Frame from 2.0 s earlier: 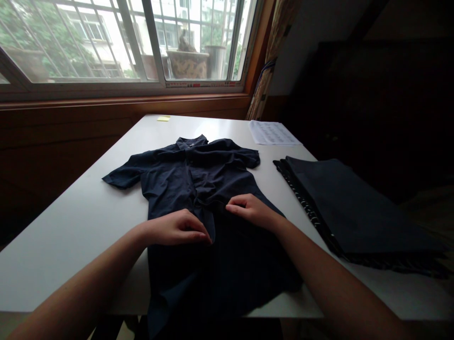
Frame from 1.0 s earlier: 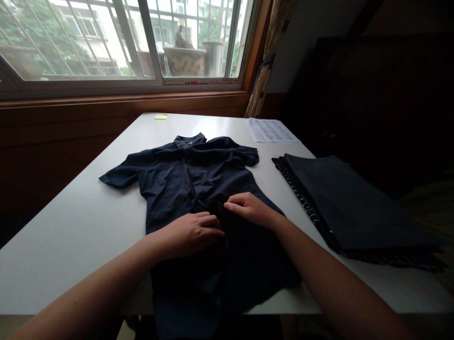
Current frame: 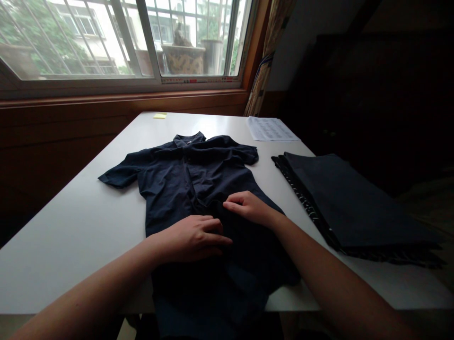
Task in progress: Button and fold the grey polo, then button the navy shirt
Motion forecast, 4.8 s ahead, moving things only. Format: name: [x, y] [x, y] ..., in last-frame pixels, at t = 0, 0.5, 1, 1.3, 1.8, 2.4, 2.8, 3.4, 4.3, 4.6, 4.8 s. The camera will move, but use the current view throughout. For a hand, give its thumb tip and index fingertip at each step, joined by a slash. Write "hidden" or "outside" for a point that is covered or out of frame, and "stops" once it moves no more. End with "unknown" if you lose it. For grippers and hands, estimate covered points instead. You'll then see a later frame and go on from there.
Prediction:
left hand: [221, 253]/[232, 243] [220, 252]/[223, 251] [221, 251]/[225, 252] [218, 245]/[223, 247] [208, 234]/[213, 242] [212, 236]/[221, 242] [212, 233]/[218, 238] [212, 230]/[216, 234] [209, 240]/[216, 247] [208, 240]/[218, 247] [206, 237]/[215, 243]
right hand: [224, 205]/[230, 214] [224, 205]/[231, 214] [224, 204]/[230, 212] [224, 204]/[230, 213] [224, 205]/[230, 213] [226, 203]/[232, 212] [238, 216]/[238, 218] [238, 220]/[237, 220] [238, 231]/[234, 231] [234, 226]/[237, 229] [234, 227]/[237, 230]

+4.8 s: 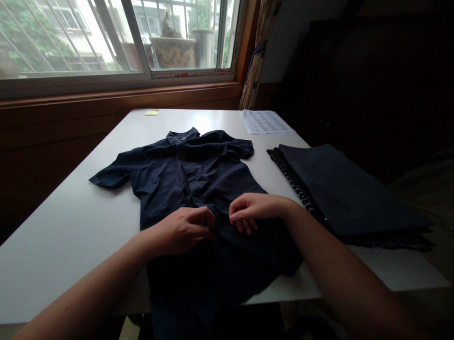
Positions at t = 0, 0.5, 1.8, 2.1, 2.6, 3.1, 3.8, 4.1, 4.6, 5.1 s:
left hand: [203, 234]/[212, 239] [205, 235]/[212, 242] [218, 283]/[239, 282] [217, 249]/[226, 249] [220, 235]/[225, 231] [219, 233]/[221, 232] [223, 250]/[232, 248] [221, 249]/[230, 245] [218, 233]/[224, 231] [220, 229]/[217, 231]
right hand: [230, 222]/[234, 225] [229, 223]/[235, 226] [222, 209]/[223, 213] [224, 204]/[226, 208] [223, 203]/[226, 207] [222, 203]/[225, 208] [222, 203]/[225, 208] [223, 203]/[225, 208] [224, 204]/[224, 208] [226, 210]/[225, 206]

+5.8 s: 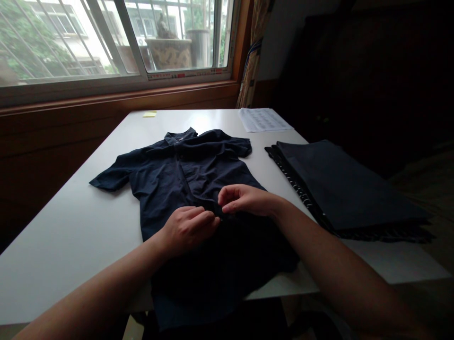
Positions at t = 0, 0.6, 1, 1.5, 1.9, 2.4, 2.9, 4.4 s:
left hand: [216, 223]/[213, 223] [214, 223]/[211, 225] [213, 224]/[210, 225] [216, 224]/[212, 226] [215, 225]/[219, 219] [215, 225]/[221, 219] [213, 223]/[215, 218] [208, 219]/[210, 215]
right hand: [224, 213]/[221, 206] [224, 213]/[222, 207] [228, 214]/[224, 207] [228, 220]/[221, 208] [227, 218]/[223, 207] [226, 217]/[224, 205] [226, 211]/[226, 201] [218, 210]/[218, 214]

